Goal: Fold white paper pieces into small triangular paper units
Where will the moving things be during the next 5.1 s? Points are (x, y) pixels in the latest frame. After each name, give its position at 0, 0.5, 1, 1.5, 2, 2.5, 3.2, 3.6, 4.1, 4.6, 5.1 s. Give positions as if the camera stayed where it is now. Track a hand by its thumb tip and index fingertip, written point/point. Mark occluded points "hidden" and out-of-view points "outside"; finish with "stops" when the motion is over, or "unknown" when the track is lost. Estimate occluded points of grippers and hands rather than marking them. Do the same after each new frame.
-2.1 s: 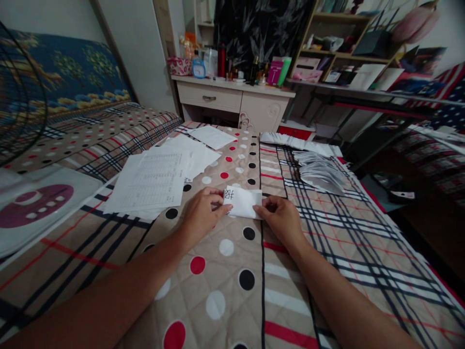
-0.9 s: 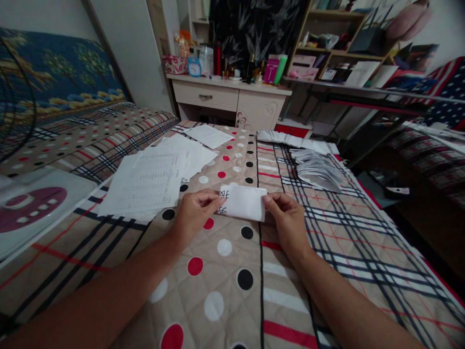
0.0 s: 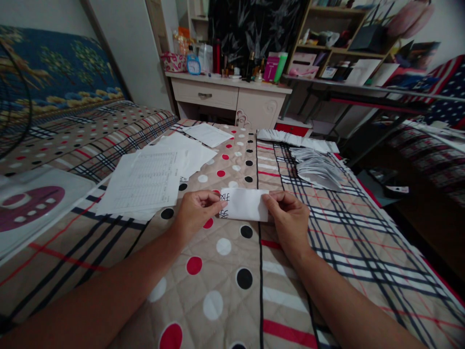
folded white paper with black characters: (244, 204) (244, 205) (243, 206) (242, 206) (239, 209) (239, 205) (239, 207) (238, 209) stops
left hand: (228, 203)/(222, 205) (228, 204)/(222, 205) (228, 203)/(221, 204) (228, 203)/(216, 198) (225, 205)/(221, 195) (224, 201)/(216, 186) (223, 202)/(218, 189) (220, 207)/(225, 195) (225, 213)/(236, 209) (226, 221)/(237, 215) (220, 218)/(237, 199)
right hand: (265, 195)/(267, 202) (265, 195)/(268, 203) (264, 197)/(269, 204) (263, 197)/(267, 205) (258, 201)/(261, 208) (259, 196)/(268, 190) (258, 197)/(257, 198) (257, 203)/(254, 201) (257, 203)/(254, 201) (224, 225)/(234, 189) (183, 299)/(212, 225)

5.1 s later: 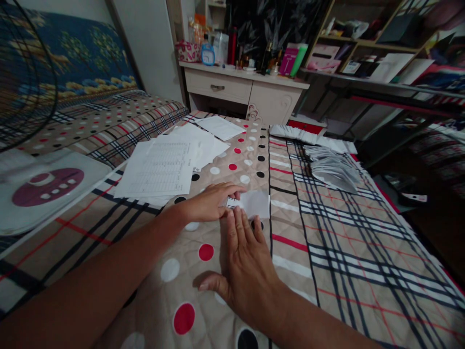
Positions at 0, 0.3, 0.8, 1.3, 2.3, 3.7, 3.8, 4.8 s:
folded white paper with black characters: (248, 205) (248, 205) (248, 204) (249, 198) (235, 209) (244, 221) (249, 216) (245, 216)
left hand: (231, 210)/(248, 193) (233, 214)/(248, 194) (235, 216)/(244, 187) (235, 189)/(233, 188) (234, 180)/(230, 191) (235, 201)/(234, 208) (232, 200)/(231, 206) (244, 193)/(240, 198)
right hand: (195, 282)/(224, 215) (224, 283)/(247, 220) (258, 204)/(266, 189) (253, 199)/(260, 198) (240, 206)/(244, 218) (253, 195)/(259, 205) (259, 193)/(264, 202) (254, 197)/(256, 204)

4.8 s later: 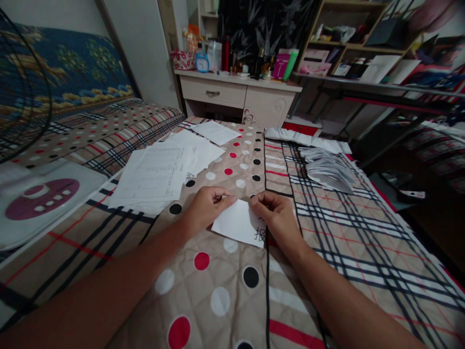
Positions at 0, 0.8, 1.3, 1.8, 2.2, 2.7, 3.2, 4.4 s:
folded white paper with black characters: (240, 222) (224, 201) (241, 194) (236, 195) (236, 195) (240, 199) (249, 197) (237, 193)
left hand: (239, 198)/(236, 204) (220, 184)/(218, 190) (234, 193)/(227, 176) (223, 184)/(223, 177) (222, 183)/(222, 177) (223, 182)/(227, 177) (245, 226)/(252, 216) (245, 224)/(245, 227)
right hand: (249, 202)/(252, 208) (271, 197)/(277, 205) (251, 196)/(257, 203) (259, 194)/(256, 202) (247, 210)/(251, 190) (254, 199)/(253, 206) (256, 199)/(261, 188) (262, 197)/(263, 195)

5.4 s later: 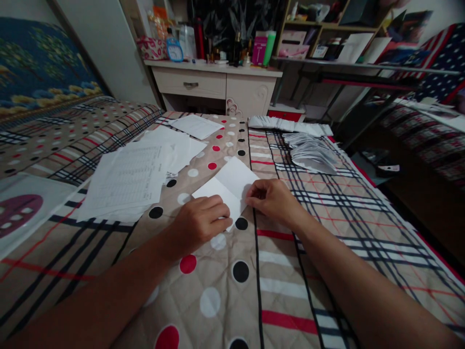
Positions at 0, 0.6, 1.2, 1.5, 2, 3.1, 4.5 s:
left hand: (231, 219)/(230, 223) (231, 219)/(231, 223) (230, 217)/(232, 220) (228, 214)/(237, 215) (226, 200)/(218, 205) (224, 196)/(218, 202) (222, 197)/(216, 199)

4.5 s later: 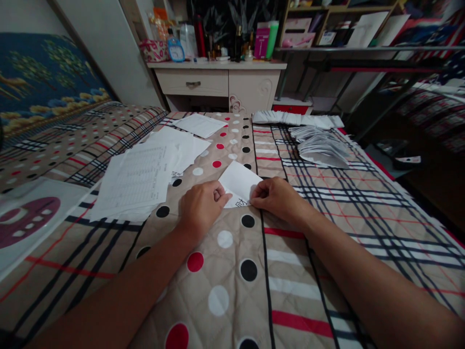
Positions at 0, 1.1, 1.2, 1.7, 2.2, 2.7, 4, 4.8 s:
left hand: (228, 195)/(222, 197) (232, 200)/(230, 197) (227, 205)/(230, 197) (216, 207)/(241, 203) (231, 210)/(242, 206) (232, 209)/(239, 208) (236, 215)/(242, 216) (239, 212)/(244, 215)
right hand: (254, 201)/(253, 203) (243, 203)/(255, 203) (244, 203)/(255, 203) (258, 184)/(263, 175) (264, 190)/(266, 184) (275, 183)/(258, 175) (250, 190)/(256, 190) (247, 189)/(252, 187)

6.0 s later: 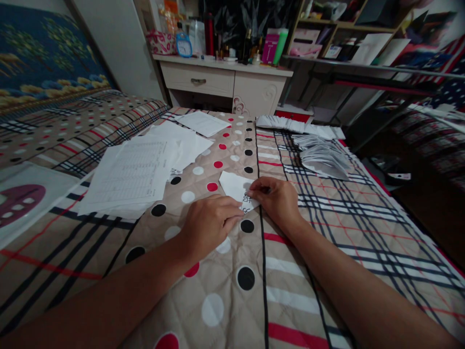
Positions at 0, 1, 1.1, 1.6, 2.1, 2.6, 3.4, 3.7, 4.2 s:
left hand: (239, 215)/(245, 217) (228, 218)/(243, 221) (228, 219)/(242, 221) (241, 211)/(248, 209) (242, 215)/(250, 213) (243, 216)/(247, 220) (244, 220)/(249, 216) (242, 206)/(246, 210) (221, 184)/(226, 184)
right hand: (248, 191)/(250, 190) (249, 191)/(245, 190) (249, 191)/(245, 190) (249, 192)/(252, 188) (273, 194)/(276, 190) (249, 199)/(240, 199) (250, 198)/(243, 196) (251, 194)/(248, 184) (251, 196)/(245, 192)

